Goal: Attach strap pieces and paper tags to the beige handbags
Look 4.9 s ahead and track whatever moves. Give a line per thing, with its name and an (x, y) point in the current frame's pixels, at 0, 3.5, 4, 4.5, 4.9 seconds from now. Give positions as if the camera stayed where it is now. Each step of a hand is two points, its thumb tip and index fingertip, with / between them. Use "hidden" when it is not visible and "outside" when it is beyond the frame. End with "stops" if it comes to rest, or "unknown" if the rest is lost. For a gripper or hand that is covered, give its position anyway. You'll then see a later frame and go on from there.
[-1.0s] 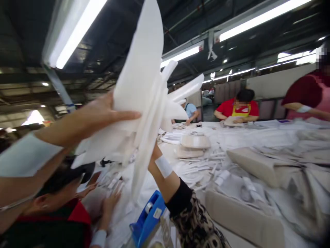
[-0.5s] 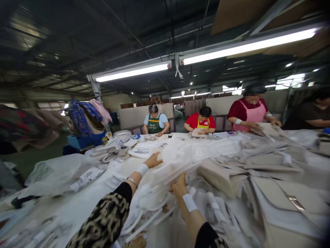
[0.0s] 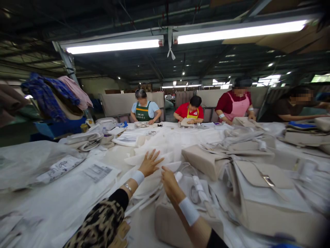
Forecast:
beige handbag with wrapped handles: (188, 215) (199, 224) (129, 199) (126, 192) (119, 215)
left hand: (158, 167)/(165, 159) (162, 244)/(155, 224) (112, 229)/(102, 223) unknown

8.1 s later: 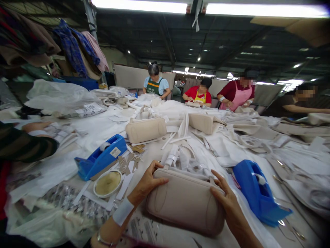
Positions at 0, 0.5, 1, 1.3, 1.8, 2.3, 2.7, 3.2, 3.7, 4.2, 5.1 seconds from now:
beige handbag with wrapped handles: (186, 200) (184, 199) (186, 199) (186, 201) (186, 203) (183, 198) (181, 197) (182, 194) (180, 198) (184, 195) (182, 195)
left hand: (168, 179)/(162, 169) (168, 177)/(164, 168) (169, 178)/(164, 168) (169, 177)/(163, 174) (169, 177)/(165, 175) (152, 180)/(151, 177) (158, 197)/(153, 188) (157, 194)/(155, 185) (166, 175)/(159, 163) (174, 176)/(165, 161) (170, 177)/(164, 164)
right hand: (212, 184)/(213, 172) (213, 186)/(212, 170) (211, 185)/(219, 169) (208, 182)/(220, 168) (204, 181)/(207, 169) (169, 187)/(165, 175) (169, 188)/(166, 175) (169, 188)/(165, 175) (170, 186)/(167, 174) (204, 193)/(203, 179) (210, 186)/(212, 175)

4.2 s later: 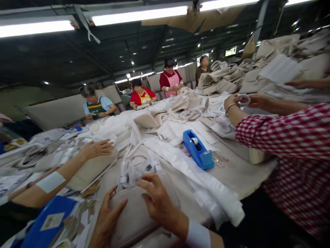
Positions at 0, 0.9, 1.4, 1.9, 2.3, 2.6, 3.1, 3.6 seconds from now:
beige handbag with wrapped handles: (142, 207) (147, 205) (142, 216) (140, 215) (142, 214) (141, 211) (141, 212) (148, 201)
thin white strap piece: (137, 150) (137, 150) (137, 150) (137, 150) (137, 150) (136, 152) (99, 180) hidden
left hand: (126, 196)/(117, 186) (123, 201)/(117, 190) (114, 210)/(109, 196) (116, 212)/(112, 198) (109, 194)/(118, 176) (123, 172)/(125, 168) (102, 174)/(105, 168) (139, 166)/(142, 165)
right hand: (147, 194)/(139, 184) (158, 180)/(161, 167) (149, 183)/(156, 172) (142, 191)/(142, 189) (130, 206)/(131, 213) (130, 205)/(131, 212) (130, 205)/(131, 211) (131, 206)/(125, 213)

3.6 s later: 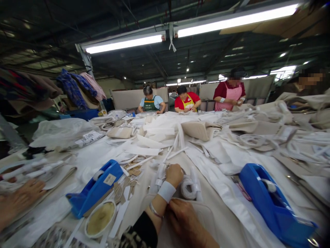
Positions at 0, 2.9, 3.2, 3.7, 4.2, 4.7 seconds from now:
brown paper tag with string: hidden (127, 169) (138, 154) (197, 168) (195, 174) (194, 172)
right hand: (172, 214)/(166, 216) (129, 163)/(131, 164) (148, 134)/(151, 135) (189, 153)/(193, 154) (187, 158)/(190, 160) (189, 168)/(189, 161)

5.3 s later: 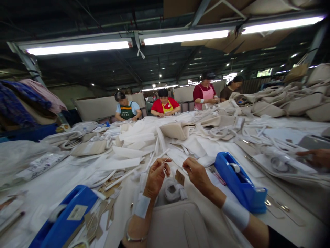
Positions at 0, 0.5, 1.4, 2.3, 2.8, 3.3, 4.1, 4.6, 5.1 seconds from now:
brown paper tag with string: (179, 177) (180, 167) (165, 160) (163, 170) (163, 165) (162, 160) (160, 163) (161, 166) (166, 166)
left hand: (164, 164)/(164, 168) (164, 164)/(163, 167) (149, 161)/(149, 164) (160, 176)/(160, 172) (161, 172)/(162, 169) (159, 167)/(157, 165) (152, 164)/(146, 160) (157, 167)/(160, 164) (159, 169)/(162, 164)
right hand: (186, 168)/(184, 171) (193, 160)/(190, 163) (164, 163)/(162, 163) (159, 170)/(163, 172) (163, 165)/(163, 166) (166, 163)/(161, 160) (161, 165)/(164, 164) (159, 169)/(160, 166) (164, 169)/(164, 168)

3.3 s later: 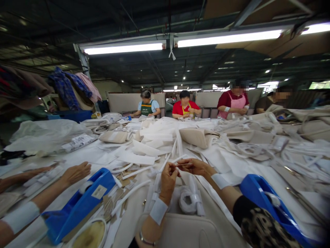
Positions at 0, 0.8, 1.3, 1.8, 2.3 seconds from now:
brown paper tag with string: (181, 165) (178, 167) (180, 171) (185, 172) (194, 168)
left hand: (177, 171)/(176, 169) (171, 166)/(165, 160) (176, 171)/(179, 168) (177, 173)/(181, 169) (182, 180)/(188, 178)
right hand: (184, 169)/(180, 164) (179, 169)/(182, 169) (177, 173)/(178, 171) (183, 175)/(182, 174) (192, 166)/(192, 167)

